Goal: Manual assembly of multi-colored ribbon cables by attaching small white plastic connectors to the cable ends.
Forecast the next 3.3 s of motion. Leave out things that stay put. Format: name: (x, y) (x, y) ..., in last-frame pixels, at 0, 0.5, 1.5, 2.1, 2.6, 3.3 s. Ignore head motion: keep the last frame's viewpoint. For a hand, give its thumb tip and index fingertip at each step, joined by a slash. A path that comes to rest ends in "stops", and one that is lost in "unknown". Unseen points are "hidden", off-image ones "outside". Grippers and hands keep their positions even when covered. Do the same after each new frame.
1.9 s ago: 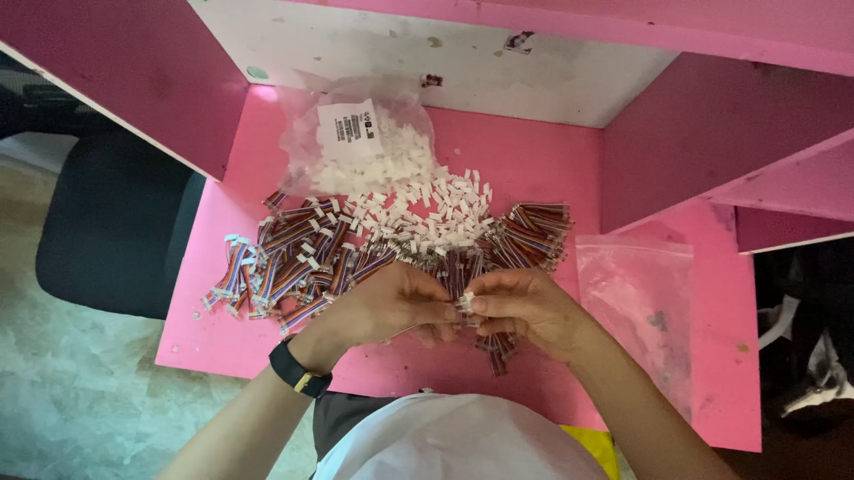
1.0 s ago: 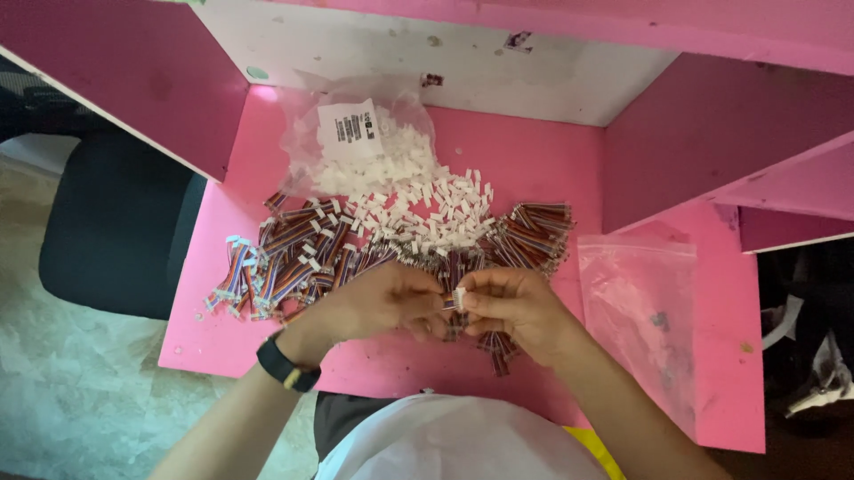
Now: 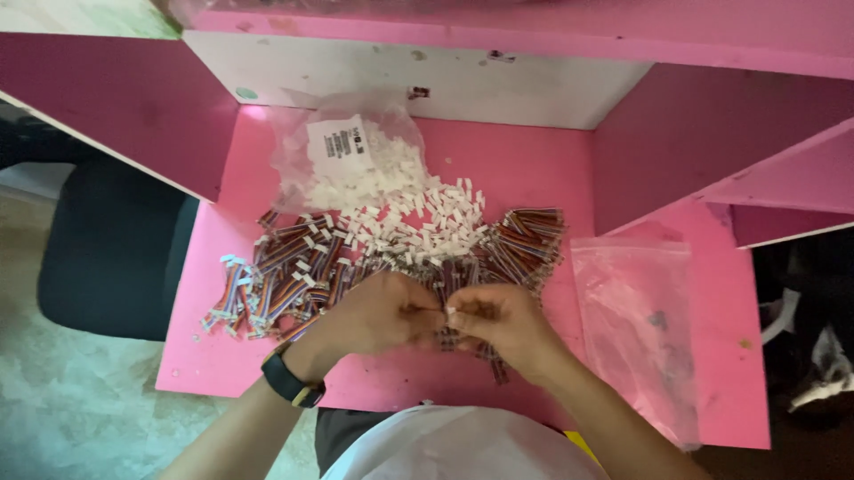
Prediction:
multi-colored ribbon cable: (435, 313) (431, 312) (430, 308) (235, 281) hidden hidden
small white plastic connector: (450, 312) (449, 309) (444, 304) (234, 267) hidden hidden
bunch of ribbon cables with white connectors: (283, 276) (283, 276) (283, 276) (283, 276) (283, 276) (261, 304)
yellow plastic bag: (580, 444) (580, 444) (580, 444) (580, 444) (580, 444) outside
left hand: (432, 326)/(435, 333) (433, 317)/(438, 327) (428, 320)/(431, 327) (252, 280)/(246, 282) (296, 312)/(271, 251) (254, 297)/(231, 266)
right hand: (449, 320)/(446, 309) (453, 318)/(448, 310) (442, 313)/(441, 303) (491, 355)/(481, 360) outside outside

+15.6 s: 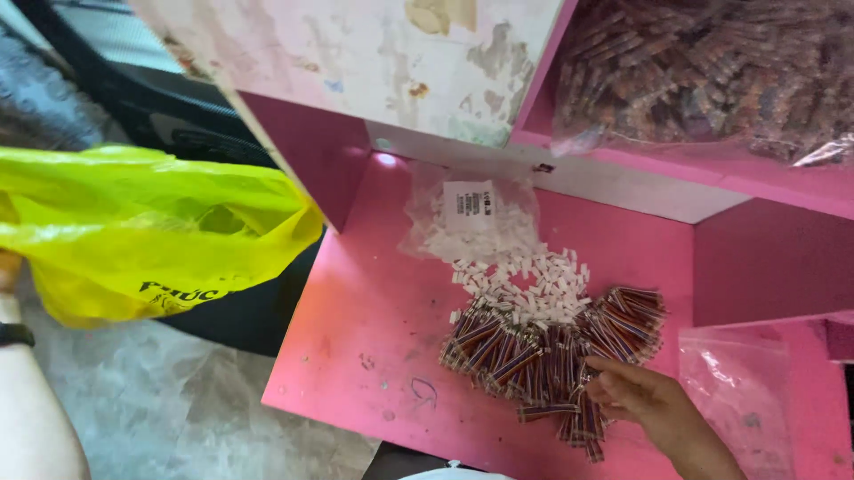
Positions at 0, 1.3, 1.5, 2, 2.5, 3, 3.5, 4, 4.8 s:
yellow plastic bag: (153, 233) (225, 213) stops
handful of white plastic connectors: (560, 273) (537, 265) (551, 260) (575, 323) (556, 341) (534, 361) (508, 385) (481, 370) (485, 392)
multi-colored ribbon cable: hidden hidden hidden (479, 342) (475, 322) (468, 357) (446, 372) (415, 367) (417, 383)
small white plastic connector: hidden hidden hidden hidden hidden hidden hidden (441, 337) (451, 360)
left hand: outside/(9, 199) (435, 352)/(440, 352) (486, 363)/(481, 357) (482, 342)/(488, 345) (478, 339)/(489, 340) (480, 345)/(495, 348) (469, 356)/(479, 361) (433, 350)/(447, 348) (440, 374)/(451, 377)
right hand: (607, 379)/(592, 364) (535, 264)/(547, 248) (552, 249)/(553, 250) (576, 290)/(555, 294) (478, 361)/(476, 376) (506, 363)/(491, 371) (487, 344)/(478, 345) (497, 334)/(460, 328) (465, 358)/(451, 343)

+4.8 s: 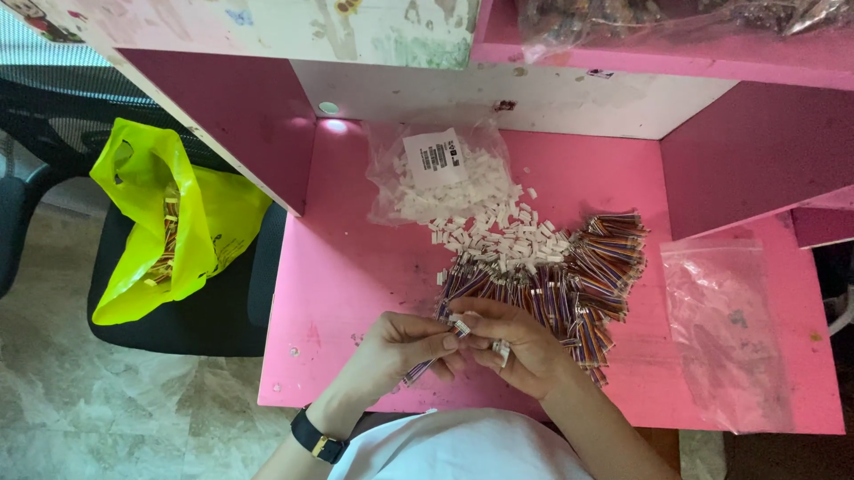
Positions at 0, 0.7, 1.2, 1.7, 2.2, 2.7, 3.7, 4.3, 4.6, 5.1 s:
handful of white plastic connectors: (502, 351) (499, 360) (511, 365) (515, 363) (521, 365) (498, 326) (494, 314) (485, 317) (546, 321) (518, 341)
multi-colored ribbon cable: (430, 357) (426, 364) (431, 358) (427, 362) (447, 346) (457, 334) (455, 324) (448, 323) (359, 285) (346, 284)
small white plastic connector: (459, 325) (460, 337) (467, 341) (472, 344) (474, 340) (476, 327) (473, 314) (463, 318) (378, 273) (369, 270)
left hand: (451, 343)/(463, 344) (448, 350)/(461, 350) (449, 354)/(459, 356) (450, 352)/(454, 356) (451, 351)/(457, 351) (458, 343)/(461, 345) (452, 328)/(453, 344) (437, 331)/(437, 351) (376, 285)/(376, 282) (455, 308)/(442, 307)
right hand: (473, 320)/(455, 308) (474, 341)/(449, 326) (476, 349)/(461, 338) (479, 349)/(463, 331) (477, 347)/(463, 331) (473, 339)/(469, 326) (467, 328)/(462, 316) (456, 332)/(450, 315) (528, 286)/(515, 284) (496, 303)/(487, 317)

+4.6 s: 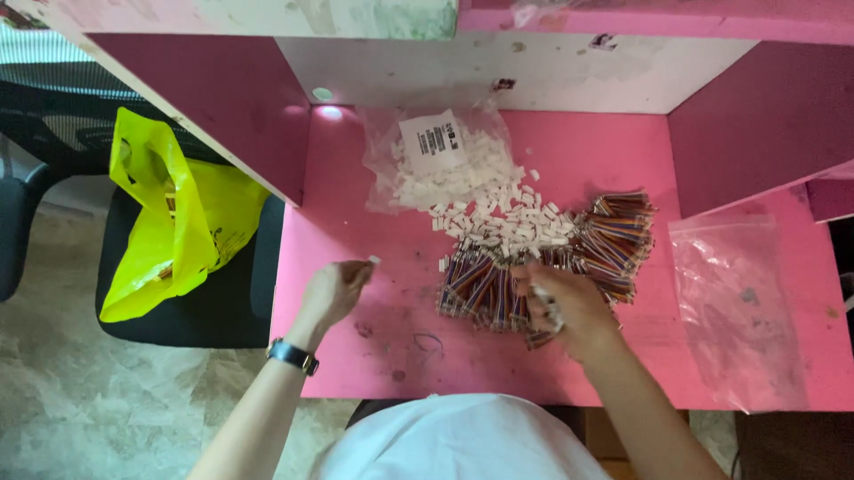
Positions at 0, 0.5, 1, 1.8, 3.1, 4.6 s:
handful of white plastic connectors: (547, 307) (519, 328) (518, 328) (516, 330) (515, 345) (527, 344)
multi-colored ribbon cable: (454, 285) (455, 283) (461, 286) (459, 341) (436, 346) (424, 347)
left hand: (375, 273)/(376, 270) (456, 295)/(443, 295) (477, 307)/(481, 305) (489, 308)/(482, 334) (464, 325)/(473, 336) (459, 332)/(464, 338)
right hand: (528, 271)/(515, 269) (496, 290)/(488, 304) (469, 321)/(468, 326) (478, 288)/(469, 302) (481, 316)/(471, 323) (488, 326)/(471, 317)

